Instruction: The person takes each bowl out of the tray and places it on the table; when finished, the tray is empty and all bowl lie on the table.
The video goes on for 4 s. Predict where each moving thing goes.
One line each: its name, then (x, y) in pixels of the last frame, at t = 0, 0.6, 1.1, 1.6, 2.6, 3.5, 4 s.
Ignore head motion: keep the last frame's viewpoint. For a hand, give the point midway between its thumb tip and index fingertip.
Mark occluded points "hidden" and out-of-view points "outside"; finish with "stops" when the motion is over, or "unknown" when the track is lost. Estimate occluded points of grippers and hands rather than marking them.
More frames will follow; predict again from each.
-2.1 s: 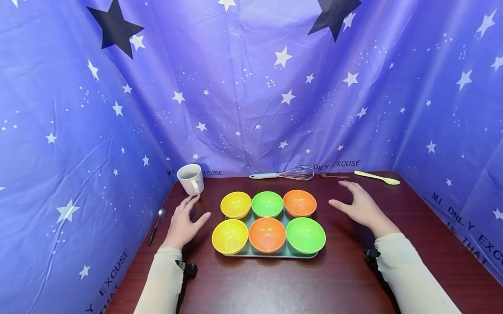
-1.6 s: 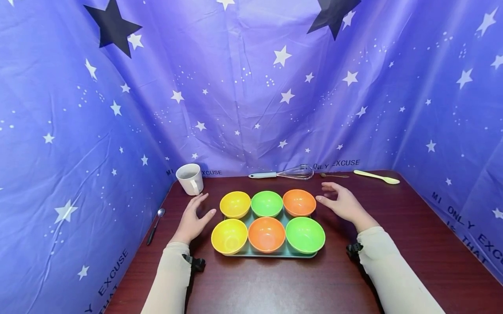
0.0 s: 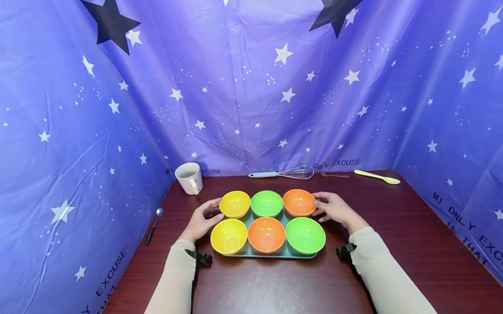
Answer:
orange plastic bowl: (299, 202) (300, 201) (305, 195) (321, 188) (324, 201) (321, 202) (317, 201)
right hand: (316, 200) (317, 199) (323, 194) (338, 188) (342, 200) (340, 202) (342, 199)

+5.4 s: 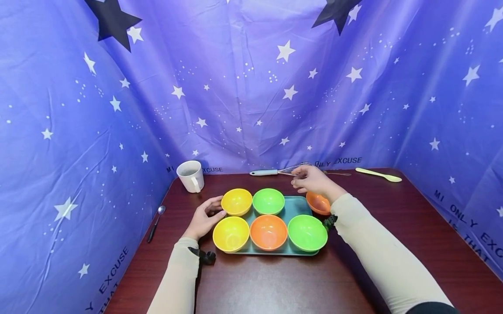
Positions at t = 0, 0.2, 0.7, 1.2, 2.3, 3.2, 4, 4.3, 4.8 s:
green plastic bowl: (268, 201) (268, 201) (268, 201) (268, 202) (273, 193) (281, 181) (307, 176) (319, 174) (335, 173)
right hand: (296, 179) (290, 179) (282, 187) (282, 195) (286, 184) (298, 174) (328, 171) (340, 169) (356, 169)

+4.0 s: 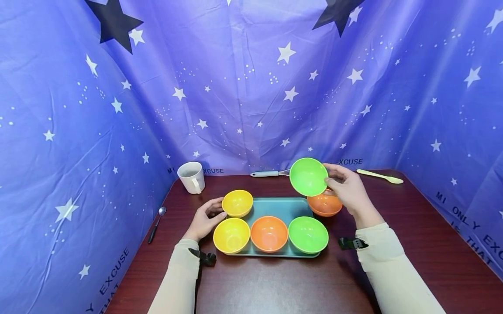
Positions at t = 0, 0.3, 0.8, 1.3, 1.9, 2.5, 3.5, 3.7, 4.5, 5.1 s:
green plastic bowl: (308, 177) (320, 175) (336, 174) (347, 179) (355, 188) (360, 193) (361, 203) stops
right hand: (329, 172) (341, 170) (357, 170) (367, 176) (373, 185) (377, 190) (380, 200) (380, 201) (381, 201) (383, 195)

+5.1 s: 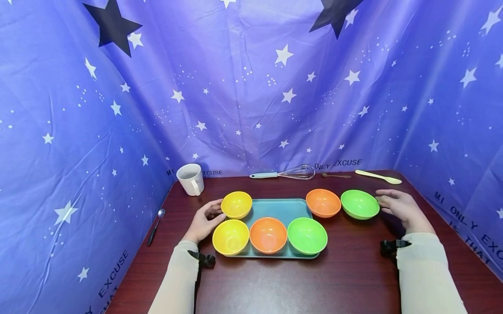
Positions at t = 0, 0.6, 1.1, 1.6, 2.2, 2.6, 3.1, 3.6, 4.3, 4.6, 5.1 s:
left hand: (226, 209) (226, 209) (227, 209) (224, 207) (221, 210) (219, 219) (221, 228) (222, 234) (223, 237) unknown
right hand: (382, 195) (378, 180) (360, 169) (334, 169) (307, 169) (295, 170) (277, 177) (265, 184) (255, 191) (251, 191) (249, 195)

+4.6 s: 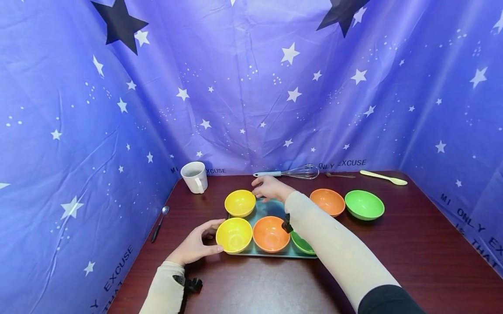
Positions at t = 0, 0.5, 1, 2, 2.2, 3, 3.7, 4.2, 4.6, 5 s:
yellow plastic bowl: (240, 203) (240, 203) (239, 204) (245, 193) (247, 190) (265, 186) (301, 181) (331, 179) (353, 183) (376, 184)
right hand: (254, 190) (253, 194) (253, 197) (258, 186) (260, 183) (281, 179) (319, 177) (351, 177) (373, 183) (396, 185)

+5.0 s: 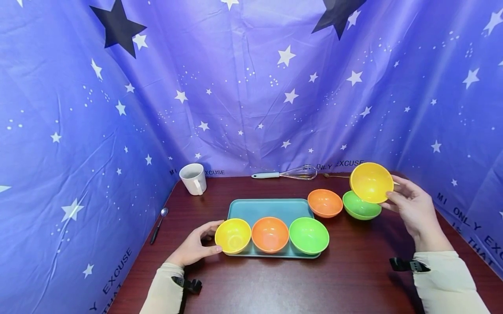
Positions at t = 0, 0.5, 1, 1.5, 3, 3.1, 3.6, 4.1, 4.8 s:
yellow plastic bowl: (372, 183) (388, 186) (398, 191) (401, 200) (401, 208) stops
right hand: (392, 184) (407, 189) (416, 197) (423, 204) (426, 208) (426, 208) (432, 200) (405, 188) (344, 205)

